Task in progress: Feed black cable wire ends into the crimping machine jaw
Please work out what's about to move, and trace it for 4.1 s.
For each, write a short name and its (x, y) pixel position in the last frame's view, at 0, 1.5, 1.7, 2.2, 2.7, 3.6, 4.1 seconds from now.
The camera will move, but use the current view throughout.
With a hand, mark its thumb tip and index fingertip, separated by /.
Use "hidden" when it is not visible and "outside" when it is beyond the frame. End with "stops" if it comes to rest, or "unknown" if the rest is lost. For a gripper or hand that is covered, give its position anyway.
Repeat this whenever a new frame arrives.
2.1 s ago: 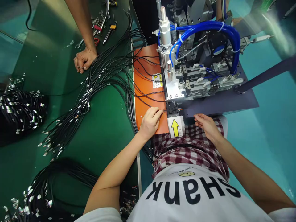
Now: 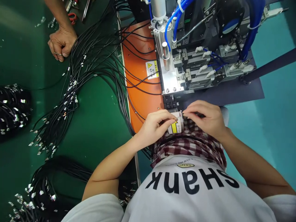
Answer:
left hand: (176, 121)/(177, 122) (176, 110)/(173, 113) (178, 112)/(176, 114) (178, 115)/(174, 114) (175, 112)/(173, 114) (179, 114)/(175, 116) (179, 122)/(179, 119)
right hand: (186, 115)/(184, 115) (180, 118)/(180, 120) (179, 117)/(180, 120) (179, 118)/(179, 120) (178, 116)/(177, 116) (178, 114)/(178, 116) (182, 118)/(184, 121)

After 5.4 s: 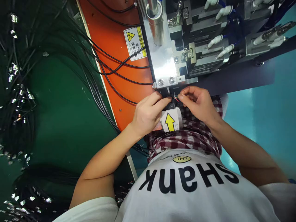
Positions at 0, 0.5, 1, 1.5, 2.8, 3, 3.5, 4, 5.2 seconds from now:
black cable: (118, 94) (119, 94) (118, 95) (118, 95) (120, 94) (119, 94) (118, 94) (121, 95) (122, 80)
left hand: (164, 105)/(171, 101) (164, 105)/(171, 99) (164, 105)/(170, 100) (164, 105)/(170, 100) (164, 105)/(169, 101) (164, 105)/(168, 102) (164, 105)/(168, 101) (161, 106)/(168, 102) (113, 79)/(117, 78)
right hand: (178, 96)/(180, 99) (179, 97)/(180, 99) (179, 97)/(179, 98) (180, 96)/(180, 99) (180, 103)/(180, 104) (180, 101)/(179, 102) (179, 99)/(181, 101) (177, 93)/(179, 100) (205, 109)/(200, 110)

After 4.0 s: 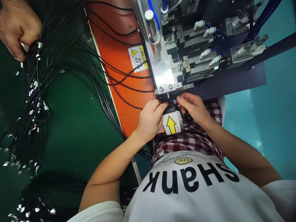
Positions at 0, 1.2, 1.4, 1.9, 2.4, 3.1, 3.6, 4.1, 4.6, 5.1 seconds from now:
black cable: (127, 102) (128, 88) (133, 90) stops
black cable: hidden hidden hidden (117, 129) (115, 113) (121, 114) (121, 115) (120, 114) (120, 117) (121, 117)
left hand: (163, 110)/(169, 106) (120, 88)/(123, 87) (122, 87)/(127, 85) (146, 154)/(145, 154) (154, 135)/(157, 129) (177, 127)/(179, 123) (181, 124)/(180, 119) (179, 122)/(177, 118) (182, 121)/(175, 122) (182, 121)/(176, 121)
right hand: (176, 97)/(178, 103) (202, 110)/(198, 111) (209, 112)/(205, 113) (202, 123)/(199, 123) (179, 137)/(175, 134) (185, 123)/(184, 120) (180, 122)/(182, 124) (178, 122)/(180, 125) (184, 118)/(179, 115) (179, 119)/(180, 120)

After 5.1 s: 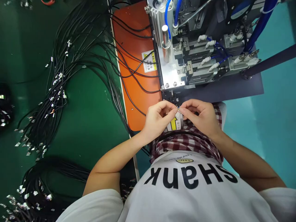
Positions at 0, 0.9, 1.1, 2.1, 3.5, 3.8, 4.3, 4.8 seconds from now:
black cable: (132, 102) (135, 92) stops
left hand: (182, 110)/(177, 112) (169, 101)/(171, 101) (169, 101)/(171, 100) (170, 103)/(175, 99) stops
right hand: (180, 110)/(180, 111) (179, 97)/(181, 100) (179, 97)/(181, 99) (180, 97)/(181, 99) (178, 95)/(180, 98) (179, 94)/(181, 99) (181, 94)/(181, 97) (182, 97)/(184, 99)

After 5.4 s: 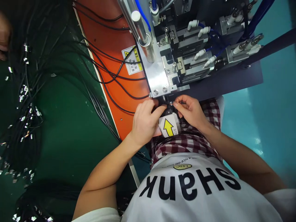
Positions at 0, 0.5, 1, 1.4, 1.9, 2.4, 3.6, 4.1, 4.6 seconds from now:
black cable: (118, 106) (118, 106) (115, 107) (114, 102) (117, 99) stops
black cable: hidden hidden hidden hidden (110, 141) (100, 133) (106, 126) stops
left hand: (161, 112)/(166, 106) (158, 114)/(166, 107) (148, 119)/(153, 113) (142, 118)/(147, 106) (138, 160)/(135, 163) (168, 142)/(173, 137) (167, 129)/(171, 124) (176, 131)/(172, 125) (170, 127)/(167, 126)
right hand: (174, 103)/(176, 106) (173, 99)/(174, 104) (170, 102)/(174, 106) (182, 104)/(180, 108) (194, 119)/(194, 121) (173, 142)/(172, 133) (172, 127)/(174, 125) (173, 128)/(175, 129) (169, 128)/(172, 129)

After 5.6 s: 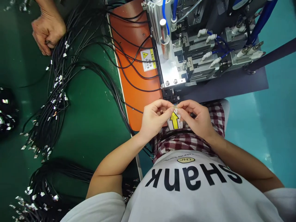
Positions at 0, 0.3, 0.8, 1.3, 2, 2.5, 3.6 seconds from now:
left hand: (178, 108)/(173, 109) (179, 110)/(174, 112) (179, 110)/(174, 111) (179, 111)/(174, 112) (178, 111)/(174, 112) (178, 112)/(175, 112) (170, 101)/(175, 98)
right hand: (177, 111)/(177, 110) (179, 110)/(179, 111) (180, 111)/(177, 110) (177, 111)/(178, 112) (179, 111)/(177, 109) (177, 109)/(179, 112) (179, 95)/(181, 97)

